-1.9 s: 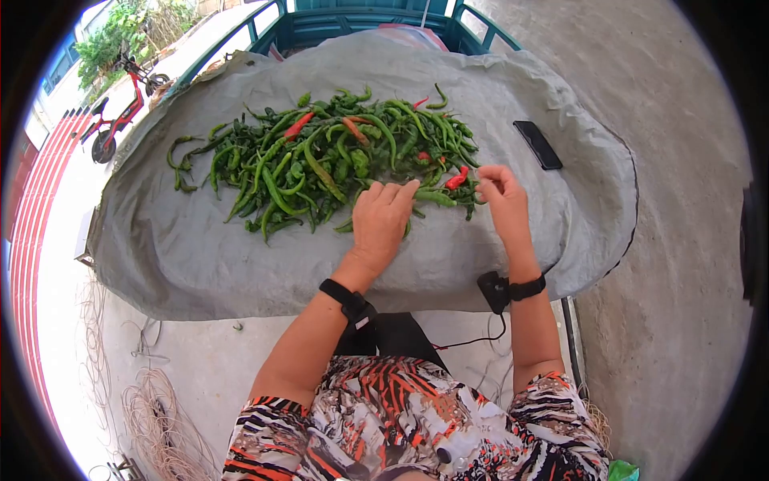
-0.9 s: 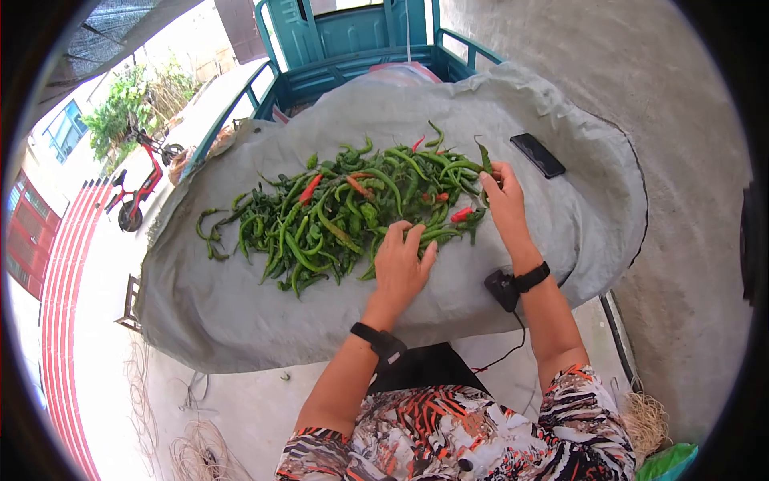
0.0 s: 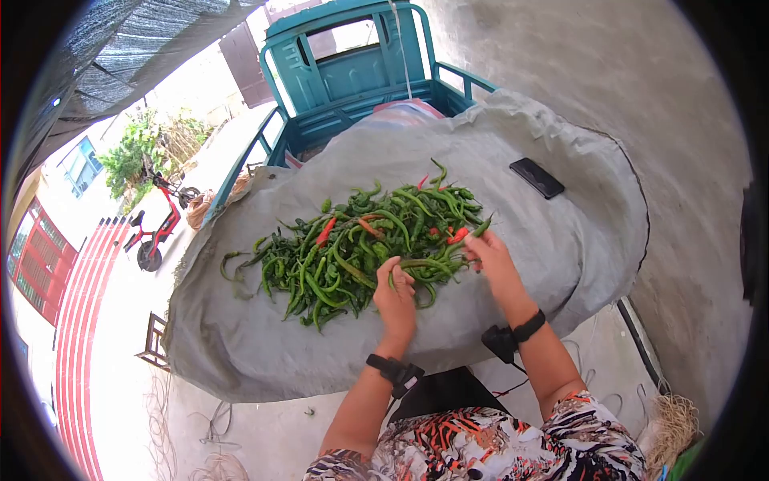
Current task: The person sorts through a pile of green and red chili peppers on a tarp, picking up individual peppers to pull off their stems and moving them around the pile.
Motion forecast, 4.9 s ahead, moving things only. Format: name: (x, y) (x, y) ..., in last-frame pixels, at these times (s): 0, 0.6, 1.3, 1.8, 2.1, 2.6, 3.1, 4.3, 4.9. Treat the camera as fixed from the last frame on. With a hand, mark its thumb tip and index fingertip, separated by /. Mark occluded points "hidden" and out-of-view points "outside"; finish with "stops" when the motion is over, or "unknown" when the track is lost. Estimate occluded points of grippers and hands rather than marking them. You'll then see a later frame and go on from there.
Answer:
long curved green chili pepper: (417, 263) (413, 251) (479, 191) stops
long slender green chili pepper: hidden hidden hidden hidden hidden hidden (426, 264) (474, 187) (487, 218)
left hand: (398, 268)/(399, 258) (396, 268)/(392, 254) (430, 284)/(427, 282) (419, 276)/(416, 266) (410, 277)/(406, 263) (425, 280)/(418, 269) (415, 270)/(408, 260) (401, 272)/(395, 258) (406, 272)/(400, 259)
right hand: (468, 235)/(466, 239) (446, 267)/(444, 276) (447, 234)/(453, 244) (471, 208)/(463, 221) (432, 259)/(433, 252) (464, 216)/(458, 212) (442, 268)/(444, 260) (498, 190)/(488, 185) (431, 269)/(431, 260)

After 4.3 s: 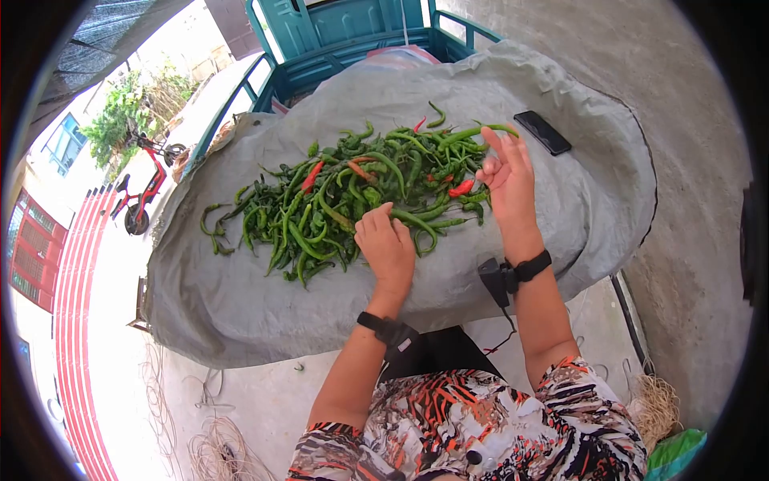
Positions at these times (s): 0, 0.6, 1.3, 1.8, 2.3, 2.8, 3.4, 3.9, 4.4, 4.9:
long slender green chili pepper: (483, 130) (498, 166) stops
long green chili pepper: hidden hidden (434, 212) (429, 208) (454, 173) hidden hidden hidden hidden hidden
long bright green chili pepper: hidden hidden hidden hidden hidden (416, 204) (444, 166) (465, 166) hidden hidden
left hand: (395, 221)/(389, 205) (400, 221)/(394, 207) (419, 226)/(414, 209) (411, 223)/(400, 202) (407, 223)/(403, 200) (401, 219)/(389, 197) (405, 217)/(402, 198) (408, 219)/(391, 192) (442, 243)/(434, 232) (420, 221)/(415, 219)
right hand: (510, 137)/(498, 130) (429, 219)/(429, 208) (448, 184)/(449, 172) (452, 196)/(449, 191) (481, 160)/(480, 152) (457, 158)/(460, 152) (480, 161)/(472, 154) (411, 214)/(410, 208) (475, 144)/(472, 143) (452, 180)/(454, 165)

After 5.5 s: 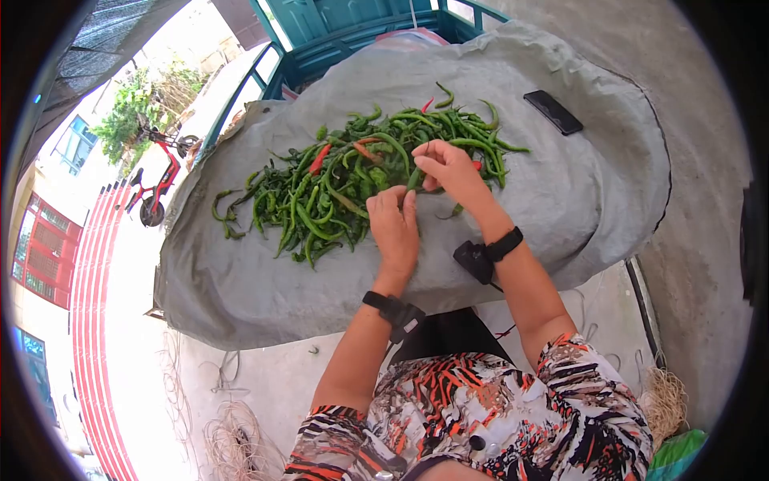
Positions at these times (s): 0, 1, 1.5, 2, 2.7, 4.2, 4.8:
orange-red chili pepper: (367, 152) (368, 154) (409, 155) (427, 117) (454, 105) stops
hooked green chili pepper: hidden hidden hidden (364, 154) (364, 154) (363, 150) (381, 132)
left hand: (410, 195)/(404, 192) (362, 175)/(362, 147) (391, 165)/(394, 147) (372, 182)/(366, 169) (339, 181)/(334, 177) (341, 166)/(339, 153) (357, 165)/(353, 145)
right hand: (419, 158)/(417, 153) (494, 118)/(478, 112) (428, 148)/(417, 160) (458, 121)/(441, 129) (459, 124)/(445, 120) (390, 146)/(371, 134) (431, 109)/(421, 106)

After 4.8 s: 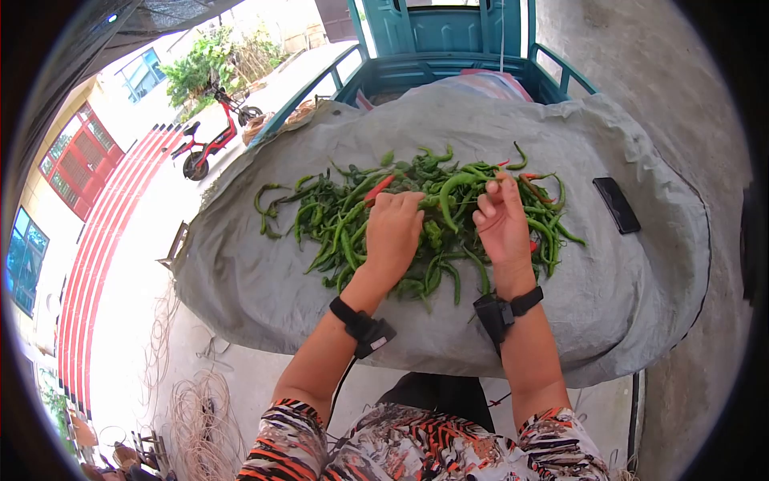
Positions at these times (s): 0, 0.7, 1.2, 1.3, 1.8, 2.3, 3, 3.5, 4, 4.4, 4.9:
wrinkled green chili pepper: (428, 202) (438, 220) (473, 190) hidden hidden hidden hidden hidden hidden hidden hidden
curled green chili pepper: hidden hidden hidden hidden hidden hidden hidden hidden (445, 238) (445, 238) (430, 222)
left hand: (418, 214)/(421, 193) (421, 244)/(419, 227) (396, 219)/(390, 222) (400, 221)/(396, 225) (404, 237)/(400, 212) (407, 238)/(390, 215) (416, 271)/(407, 257) (405, 258)/(396, 246) (424, 232)/(418, 214) (435, 254)/(430, 223) (420, 237)/(417, 228)
right hand: (511, 183)/(502, 176) (472, 194)/(455, 196) (500, 186)/(499, 161) (474, 199)/(471, 168) (432, 238)/(422, 214) (426, 234)/(413, 216) (449, 208)/(440, 214) (445, 211)/(438, 217) (459, 197)/(453, 198) (485, 187)/(477, 184) (467, 196)/(458, 197)

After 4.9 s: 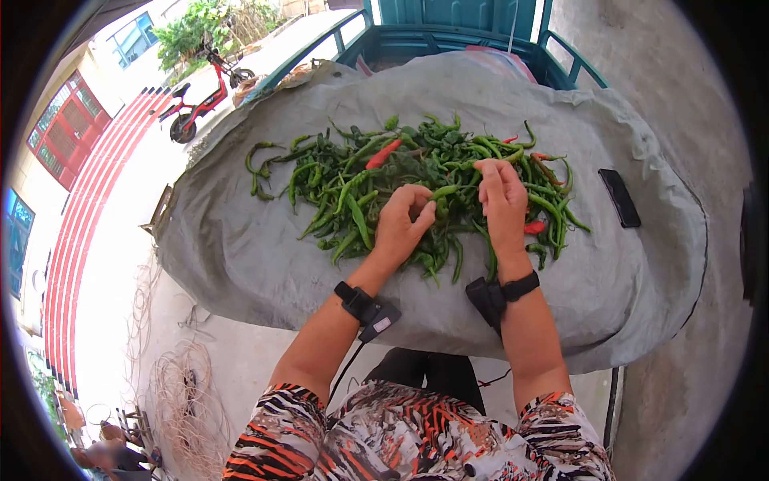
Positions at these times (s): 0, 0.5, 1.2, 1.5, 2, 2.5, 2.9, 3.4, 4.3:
curled green chili pepper: (443, 191) (471, 160) (477, 150) (477, 150) hidden hidden hidden hidden hidden
left hand: (430, 206)/(426, 197) (435, 211)/(435, 185) (429, 206)/(424, 188) (437, 209)/(433, 197) (444, 224)/(441, 217) (444, 214)/(427, 216) (438, 211)/(438, 202) (426, 205)/(420, 187) (429, 200)/(423, 180)
right hand: (487, 167)/(476, 168) (512, 161)/(500, 156) (452, 188)/(450, 180) (453, 185)/(448, 183) (478, 167)/(480, 150) (461, 187)/(462, 167) (463, 178)/(473, 150) (453, 186)/(455, 164) (490, 171)/(492, 162)

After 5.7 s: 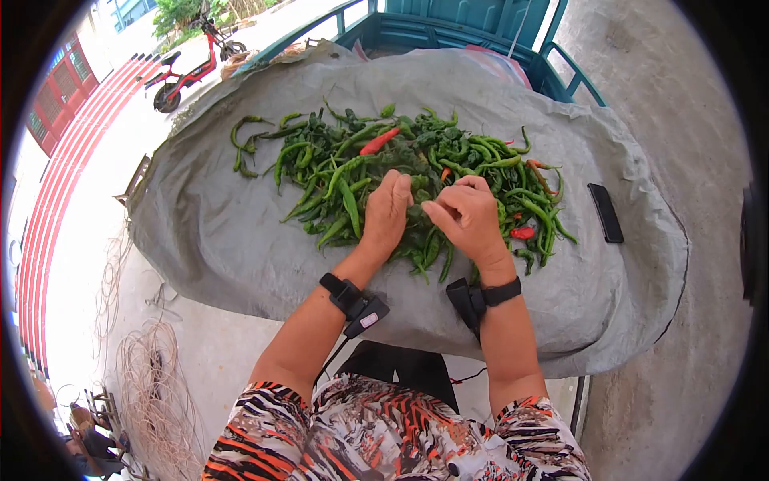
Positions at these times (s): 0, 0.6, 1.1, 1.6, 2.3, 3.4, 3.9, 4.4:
left hand: (405, 176)/(403, 195) (412, 188)/(408, 168) (422, 197)/(416, 179) (427, 204)/(415, 174) (433, 211)/(424, 178) (367, 213)/(361, 196) (414, 176)/(421, 165) (404, 269)/(426, 242)
right hand: (426, 205)/(441, 209) (472, 164)/(467, 193) (502, 160)/(480, 164) (427, 207)/(427, 191) (462, 175)/(464, 161) (462, 180)/(466, 159) (438, 195)/(444, 171) (459, 178)/(491, 142)

